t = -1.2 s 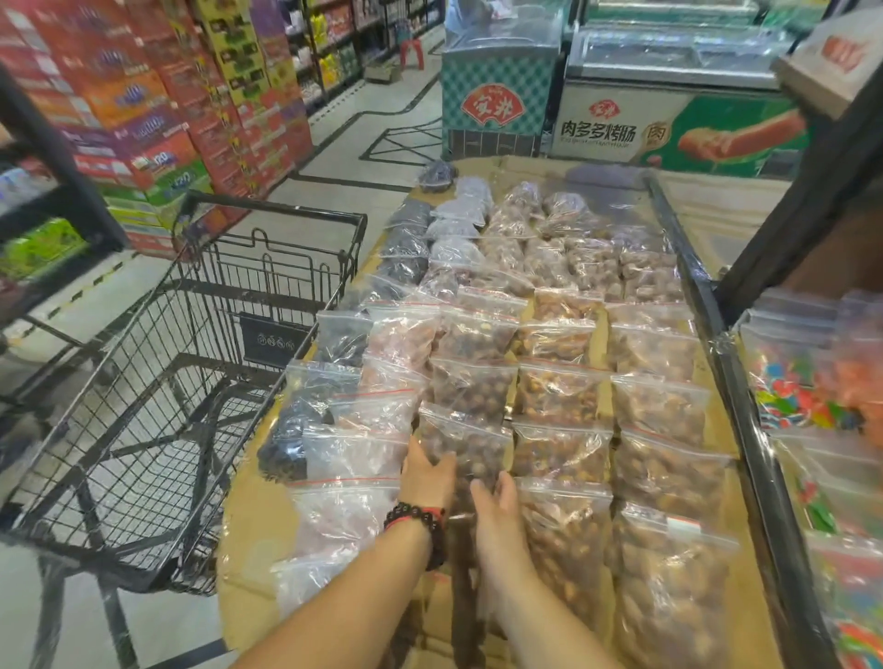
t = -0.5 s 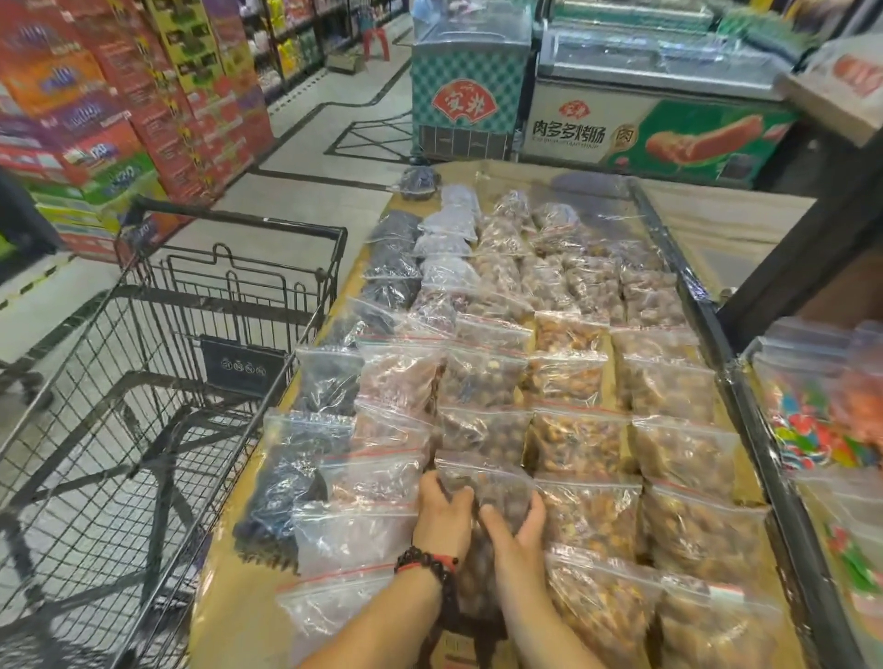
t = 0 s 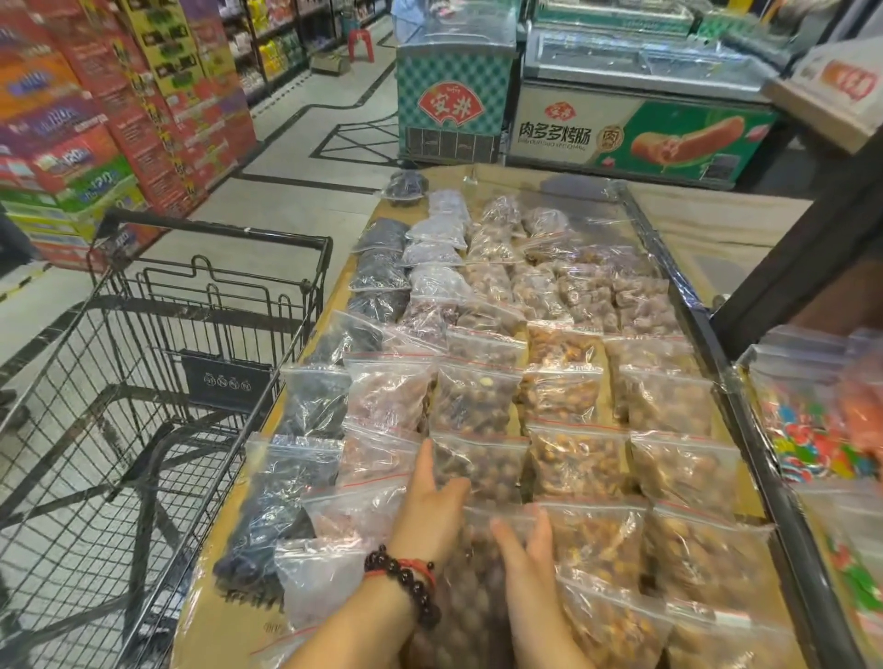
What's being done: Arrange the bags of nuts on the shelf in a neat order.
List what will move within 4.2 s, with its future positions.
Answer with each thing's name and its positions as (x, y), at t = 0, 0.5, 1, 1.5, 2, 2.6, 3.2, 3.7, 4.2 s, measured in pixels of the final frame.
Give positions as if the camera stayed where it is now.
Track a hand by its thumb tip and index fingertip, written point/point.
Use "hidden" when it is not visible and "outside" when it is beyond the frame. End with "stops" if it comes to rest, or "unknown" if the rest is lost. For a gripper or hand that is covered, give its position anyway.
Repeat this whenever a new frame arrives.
zip bag of round dark brown nuts: (469, 586) (462, 578) (462, 578) (462, 578) (462, 578) (465, 602) (458, 621) stops
zip bag of round dark brown nuts: (480, 469) (468, 477) (468, 489) stops
zip bag of round dark brown nuts: (475, 401) (475, 401) (485, 411) stops
zip bag of orange-brown nuts: (615, 629) (615, 629) (615, 629) (615, 629) (615, 629) (615, 629) outside outside outside
left hand: (463, 480)/(435, 428) (463, 419)/(448, 429) (463, 401)/(460, 392) (480, 386)/(447, 399) (467, 383)/(455, 383) outside/(422, 605) outside/(561, 651) outside/(562, 653) (572, 635)/(555, 623)
right hand: (485, 513)/(526, 487) (469, 447)/(507, 427) (468, 442)/(517, 418) (480, 406)/(520, 395) (486, 421)/(532, 389) (467, 650)/(511, 600) outside outside/(662, 639) (580, 648)/(627, 602)

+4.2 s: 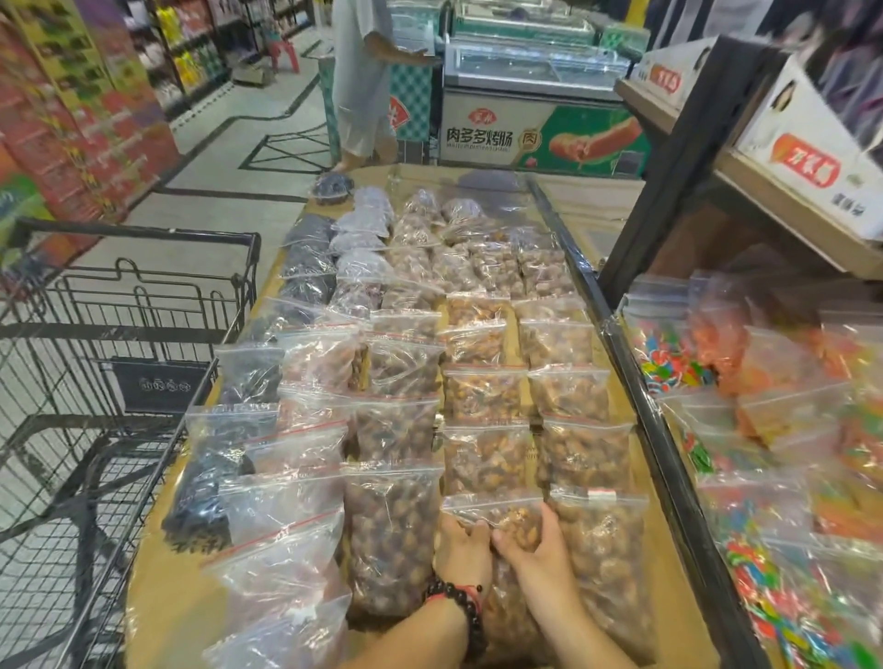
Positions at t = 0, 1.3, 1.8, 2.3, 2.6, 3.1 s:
zip bag of orange-brown nuts: (499, 566) (503, 531) stops
zip bag of tan nuts with white label: (604, 568) (604, 541) (601, 556) (610, 551) (610, 551) (615, 564)
right hand: (489, 535)/(530, 500) (606, 547)/(618, 519) (602, 520)/(609, 490) (598, 469)/(594, 453) (599, 468)/(596, 456) (642, 534)/(646, 523)

